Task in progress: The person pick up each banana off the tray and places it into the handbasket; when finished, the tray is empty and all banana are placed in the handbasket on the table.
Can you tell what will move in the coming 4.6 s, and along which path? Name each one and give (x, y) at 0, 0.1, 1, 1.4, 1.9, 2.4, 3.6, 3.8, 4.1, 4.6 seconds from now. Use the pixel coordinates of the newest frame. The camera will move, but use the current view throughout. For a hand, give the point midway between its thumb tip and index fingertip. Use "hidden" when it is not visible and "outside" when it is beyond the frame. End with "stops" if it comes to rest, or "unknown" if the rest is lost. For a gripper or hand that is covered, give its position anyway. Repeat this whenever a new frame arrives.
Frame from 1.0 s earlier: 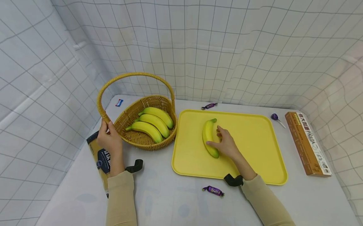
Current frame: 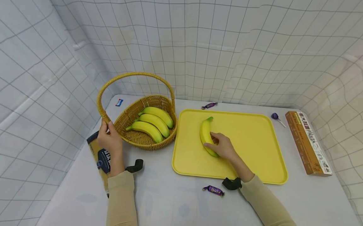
yellow banana: (206, 136) (205, 136) (205, 132) (203, 130) (187, 129) (159, 121) (135, 133) (136, 136) stops
right hand: (202, 138) (202, 138) (204, 135) (202, 134) (188, 133) (160, 126) (135, 135) stops

